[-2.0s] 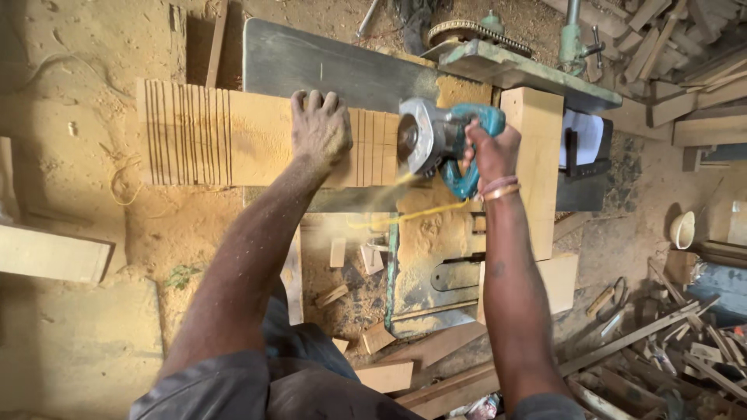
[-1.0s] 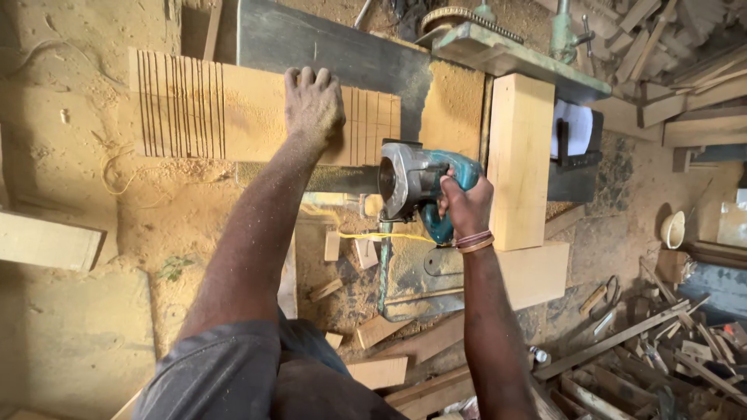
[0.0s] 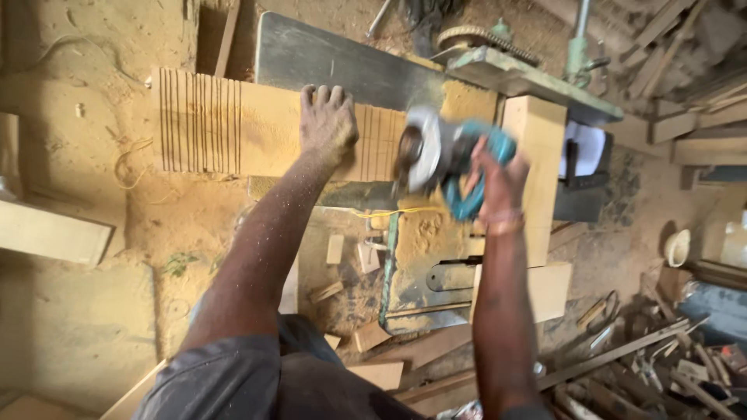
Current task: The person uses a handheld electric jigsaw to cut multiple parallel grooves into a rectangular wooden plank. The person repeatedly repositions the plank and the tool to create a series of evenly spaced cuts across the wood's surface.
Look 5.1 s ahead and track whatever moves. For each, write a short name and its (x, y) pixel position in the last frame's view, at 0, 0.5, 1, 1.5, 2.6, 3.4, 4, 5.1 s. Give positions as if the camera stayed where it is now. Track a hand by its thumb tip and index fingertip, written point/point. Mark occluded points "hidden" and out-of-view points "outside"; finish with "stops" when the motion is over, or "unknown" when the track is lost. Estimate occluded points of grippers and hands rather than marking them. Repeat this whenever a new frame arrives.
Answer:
teal handheld power saw: (449, 157) (427, 191) (436, 108) (430, 188) (429, 114) (462, 156) (481, 221) hidden
wooden plank with many grooves at both ends: (280, 131) (279, 133) (276, 132) (281, 131) (281, 133) (307, 151) (361, 187) (399, 272)
left hand: (343, 124)/(344, 107) (345, 120)/(345, 102) (345, 122)/(345, 111) (337, 117)/(336, 105) (338, 116)/(336, 111) (324, 132)/(322, 113) (246, 174)/(198, 141) (277, 293)/(242, 273)
right hand: (475, 151)/(477, 144) (448, 181)/(451, 181) (458, 92)/(459, 89) (452, 178)/(456, 171) (451, 95)/(449, 95) (469, 175)/(474, 162) (492, 252)/(482, 245) (400, 352)/(383, 355)

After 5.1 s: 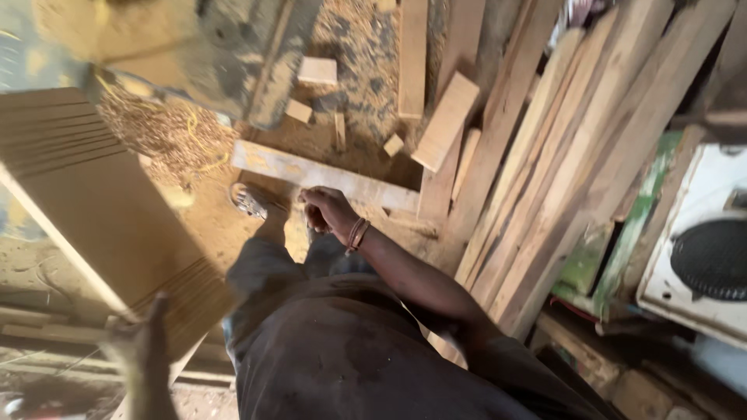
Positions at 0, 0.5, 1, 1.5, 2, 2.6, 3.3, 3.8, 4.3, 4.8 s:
wooden plank with many grooves at both ends: (99, 216) (325, 235) (366, 249) (379, 236) (431, 151) (462, 131) stops
left hand: (159, 289)/(138, 304) (331, 277)/(346, 271) (362, 283)/(384, 283) (393, 279)/(390, 275) (440, 178)/(430, 173) (413, 199)/(400, 191) (352, 264)/(341, 259) (256, 277)/(249, 277) (139, 258)/(141, 264) (54, 208)/(71, 217)
right hand: (303, 193)/(301, 208) (362, 278)/(355, 251) (402, 332)/(397, 286) (420, 286)/(408, 278) (456, 194)/(447, 192) (425, 175)/(414, 174) (442, 209)/(431, 215) (408, 189)/(407, 195) (291, 15)/(298, 27) outside

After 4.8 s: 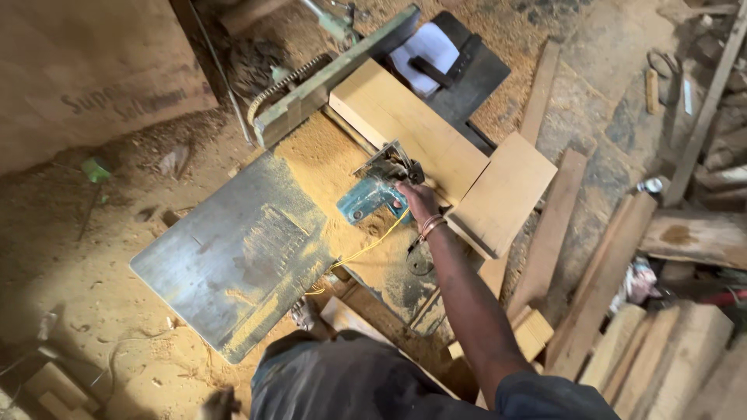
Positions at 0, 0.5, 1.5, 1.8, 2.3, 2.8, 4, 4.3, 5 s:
teal handheld power saw: (381, 187) (409, 226) (413, 227) (413, 227) (413, 227) (413, 227) (413, 227) (413, 227) (428, 227)
wooden plank with pencil lines and a few cuts: (409, 131) (409, 131) (399, 132) (390, 145) (392, 123) (272, 233) (241, 270) stops
left hand: (180, 333)/(184, 342) (193, 206)/(203, 220) (381, 125)/(380, 137) (369, 138)/(372, 153) (387, 93)/(382, 110) (129, 296)/(163, 277) (355, 248)/(345, 226) (215, 318)/(192, 312) outside
right hand: (397, 181)/(393, 190) (447, 233)/(450, 241) (396, 127)/(419, 99) (390, 137)/(405, 110) (416, 120)/(425, 100) (292, 221)/(275, 208) (480, 250)/(471, 261) (514, 252)/(503, 264) (459, 229)/(434, 235)

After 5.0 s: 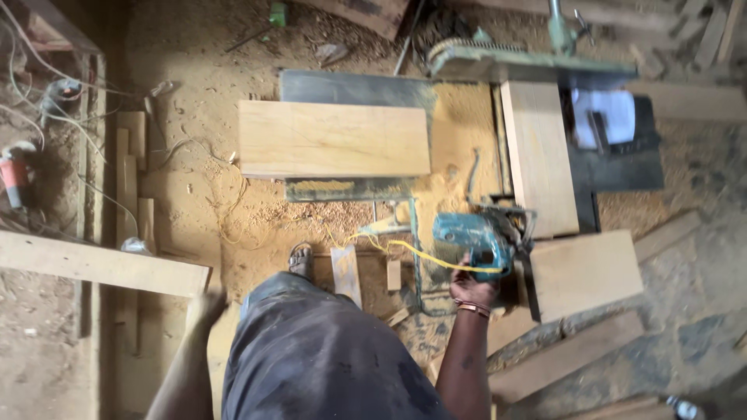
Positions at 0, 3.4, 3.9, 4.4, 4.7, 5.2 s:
teal handheld power saw: (481, 239) (387, 170) (385, 164) (386, 156) (387, 152) (388, 143)
wooden plank with pencil lines and a few cuts: (334, 140) hidden hidden (330, 162) (323, 165) (318, 166)
right hand: (498, 266)/(476, 252) (412, 165)/(414, 159) (412, 159)/(413, 155) (410, 148)/(413, 143) (412, 143)/(414, 139) (411, 134)/(413, 130)

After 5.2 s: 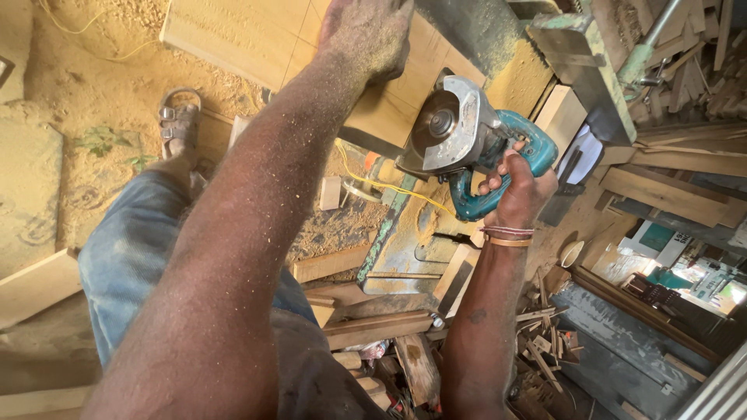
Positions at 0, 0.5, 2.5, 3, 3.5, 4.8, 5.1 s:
teal handheld power saw: (476, 142) (485, 125) (444, 154) (487, 85) (460, 186) (516, 128) (443, 230)
wooden plank with pencil lines and a few cuts: (327, 52) (319, 53) hidden (299, 36) (309, 31) (307, 7) (310, 12)
right hand: (512, 154)/(516, 146) (524, 134)/(528, 128) (474, 161)/(478, 157) (531, 85)/(529, 82) (490, 191)/(497, 186) (549, 131)/(552, 130) (466, 234)/(472, 228)

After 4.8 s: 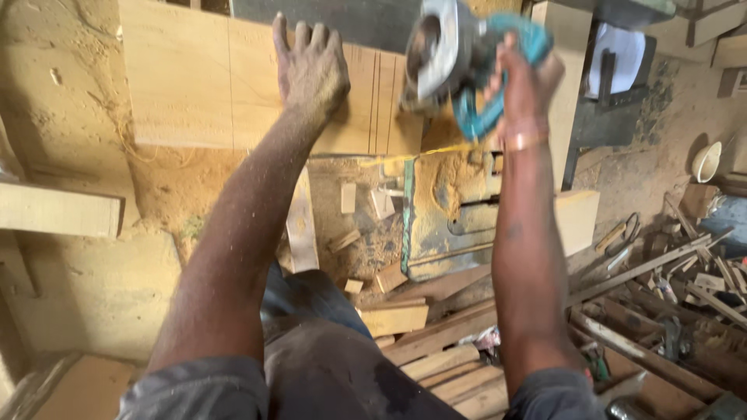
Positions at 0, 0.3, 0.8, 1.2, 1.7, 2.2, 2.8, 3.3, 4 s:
teal handheld power saw: (473, 64) (458, 186) (467, 136) (477, 51) (504, 152) (501, 164) (501, 178) (501, 176) (498, 165)
wooden plank with pencil lines and a few cuts: (271, 82) (277, 82) (273, 90) (275, 90) (291, 120) (320, 140) (306, 132) (319, 108) (283, 116)
left hand: (329, 57)/(327, 38) (328, 51)/(332, 5) (332, 57)/(329, 41) (334, 59)/(327, 46) (276, 93)/(228, 38) (251, 127)/(255, 119) (280, 135)/(290, 117) (306, 155)/(332, 111) (314, 74)/(297, 57)
right hand: (503, 47)/(506, 45) (481, 179)/(485, 171) (492, 125)/(492, 124) (509, 32)/(507, 33) (529, 173)/(526, 178) (514, 206)/(511, 210) (515, 210)/(513, 213) (510, 211)/(508, 208) (521, 199)/(517, 207)

